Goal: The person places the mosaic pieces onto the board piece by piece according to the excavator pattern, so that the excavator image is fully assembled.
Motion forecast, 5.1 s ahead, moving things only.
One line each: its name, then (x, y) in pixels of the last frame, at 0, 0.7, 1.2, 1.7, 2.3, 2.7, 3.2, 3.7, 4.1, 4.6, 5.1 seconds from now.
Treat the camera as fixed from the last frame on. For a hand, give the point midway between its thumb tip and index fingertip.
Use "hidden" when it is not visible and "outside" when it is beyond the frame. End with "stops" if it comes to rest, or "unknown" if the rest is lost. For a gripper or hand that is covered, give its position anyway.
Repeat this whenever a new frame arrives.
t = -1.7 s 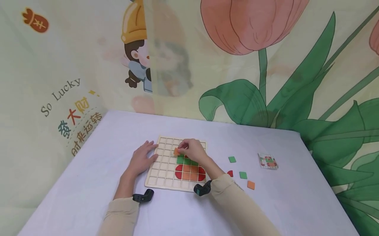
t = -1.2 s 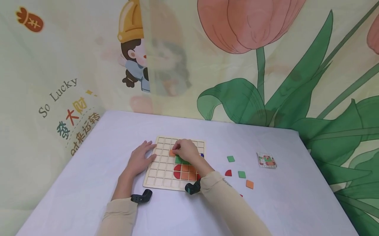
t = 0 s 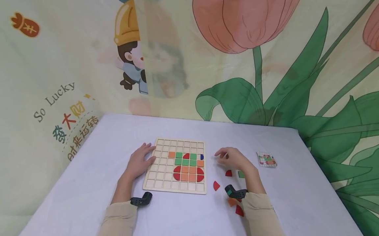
red quarter-circle tile: (229, 173) (226, 169) (217, 166) (215, 162) (193, 148) (183, 147) (180, 149) stops
right hand: (215, 160) (222, 172) (215, 168) (211, 164) (194, 147) (182, 145) (179, 147) (179, 148) (179, 149) (198, 146) (225, 156)

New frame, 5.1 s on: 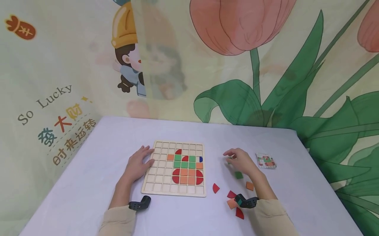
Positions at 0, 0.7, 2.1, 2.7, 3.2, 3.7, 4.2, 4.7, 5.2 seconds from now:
orange square tile: (250, 186) hidden (248, 171) (236, 157) (225, 150) (194, 149) (185, 151) stops
right hand: (224, 158) (215, 179) (245, 172) (235, 157) (224, 149) (193, 147) (185, 148) (185, 151) (200, 165)

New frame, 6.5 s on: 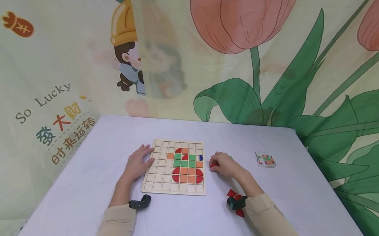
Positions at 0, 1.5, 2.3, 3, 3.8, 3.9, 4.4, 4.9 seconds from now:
red quarter-circle tile: (214, 163) (193, 150) stops
green square tile: (230, 159) (230, 159) (230, 159) (230, 159) (215, 151) (203, 149) (171, 152) (164, 154)
right hand: (209, 168) (191, 152) (192, 154) (228, 160) (214, 153) (203, 150) (170, 151) (163, 152)

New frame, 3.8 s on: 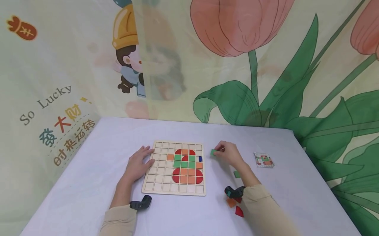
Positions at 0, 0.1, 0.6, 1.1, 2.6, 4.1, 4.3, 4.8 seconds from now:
green square tile: (214, 152) (203, 150) (171, 153) (164, 155) stops
red quarter-circle tile: (231, 193) (231, 193) (231, 193) (231, 193) (231, 193) (219, 180) (219, 178) (185, 157)
right hand: (213, 153) (203, 151) (170, 152) (163, 153) (212, 174) (217, 184) (216, 183) (182, 158)

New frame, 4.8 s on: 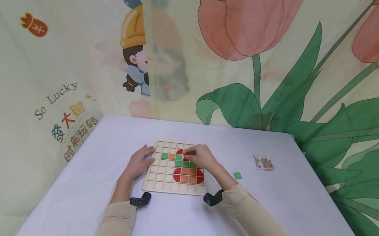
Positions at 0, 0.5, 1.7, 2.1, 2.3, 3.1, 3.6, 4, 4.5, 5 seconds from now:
red quarter-circle tile: (187, 157) (160, 151) (157, 155) stops
green square tile: (237, 176) (237, 176) (237, 176) (237, 176) (237, 176) (238, 174) (234, 174) (219, 166) (206, 153) (172, 153)
right hand: (183, 157) (159, 151) (157, 155) (165, 156) (182, 163) (238, 177) (233, 175) (219, 168) (207, 151) (172, 151)

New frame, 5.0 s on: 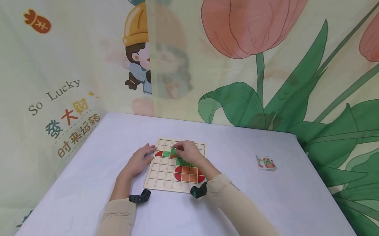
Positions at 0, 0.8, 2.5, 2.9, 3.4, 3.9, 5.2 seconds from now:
green square tile: (174, 151) (157, 159) stops
orange square tile: (232, 202) (232, 202) (232, 202) (232, 202) (232, 203) (224, 180) (172, 161)
right hand: (173, 150) (156, 159) (171, 166) (212, 189) (230, 206) (220, 182) (171, 160)

